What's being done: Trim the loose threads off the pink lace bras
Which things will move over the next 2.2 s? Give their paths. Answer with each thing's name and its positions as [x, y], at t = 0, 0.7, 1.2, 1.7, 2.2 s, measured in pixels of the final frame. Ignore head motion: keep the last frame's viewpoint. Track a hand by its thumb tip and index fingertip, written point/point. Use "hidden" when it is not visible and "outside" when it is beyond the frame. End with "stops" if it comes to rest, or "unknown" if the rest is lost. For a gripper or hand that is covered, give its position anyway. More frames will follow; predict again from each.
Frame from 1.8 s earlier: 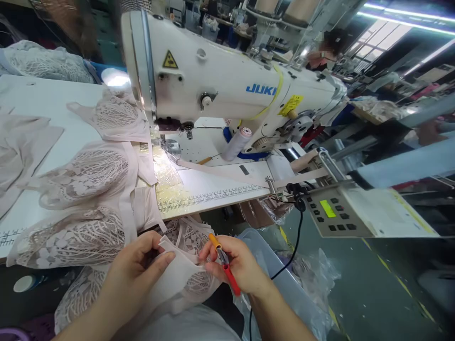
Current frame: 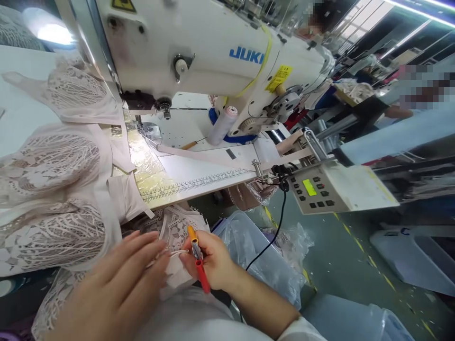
red and orange scissors: [198, 259] [201, 259] [216, 266] [217, 262] [219, 262]
left hand: [156, 277]/[170, 259] [176, 252]/[174, 263] [179, 252]/[176, 270] [180, 251]/[169, 268] [179, 250]/[169, 267]
right hand: [181, 258]/[195, 257] [179, 268]/[194, 260] [206, 296]/[221, 264] [211, 298]/[226, 266] [202, 279]/[228, 263]

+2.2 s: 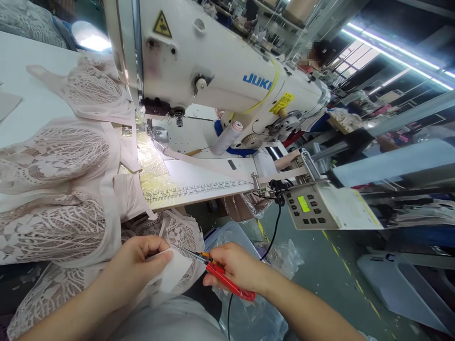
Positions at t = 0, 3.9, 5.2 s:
red and orange scissors: [215, 269] hidden [162, 250]
pink lace bra: [64, 227] [146, 286] [126, 292]
left hand: [178, 252]/[167, 269] [148, 262]/[122, 277] [85, 279]/[95, 276]

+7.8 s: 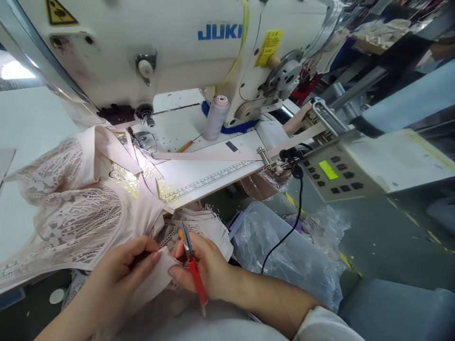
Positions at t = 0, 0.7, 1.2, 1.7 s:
red and orange scissors: [191, 260] [219, 270] [223, 269] [224, 268]
pink lace bra: [156, 279] [175, 282] [168, 285] [171, 286]
left hand: [160, 253]/[160, 267] [176, 255]/[172, 271] [178, 259]/[170, 268] [182, 259]/[176, 266]
right hand: [166, 283]/[181, 259] [220, 294]/[223, 274] [227, 282]/[231, 272] [229, 278]/[232, 269]

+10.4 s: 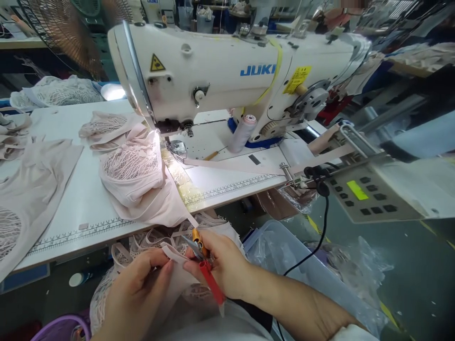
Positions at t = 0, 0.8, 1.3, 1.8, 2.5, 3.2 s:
red and orange scissors: [203, 260] [214, 263] [261, 255] [228, 259] [220, 263] [233, 272]
pink lace bra: [178, 284] [176, 280] [204, 275] [210, 284] [191, 278] [194, 282]
left hand: [169, 264]/[169, 268] [158, 255]/[163, 257] unknown
right hand: [182, 268]/[196, 260] [198, 271]/[203, 262] [227, 257]/[240, 247] [206, 260]/[218, 254] [197, 274]/[208, 262] [229, 294]/[239, 276]

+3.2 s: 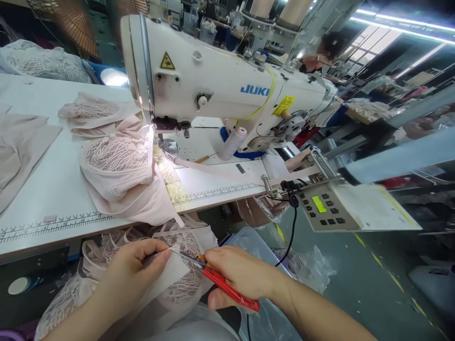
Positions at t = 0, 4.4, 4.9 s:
red and orange scissors: [212, 273] hidden [176, 232]
pink lace bra: [122, 170] [97, 306] [99, 307]
left hand: [171, 250]/[170, 264] [134, 251]/[113, 271] [131, 253]/[113, 272]

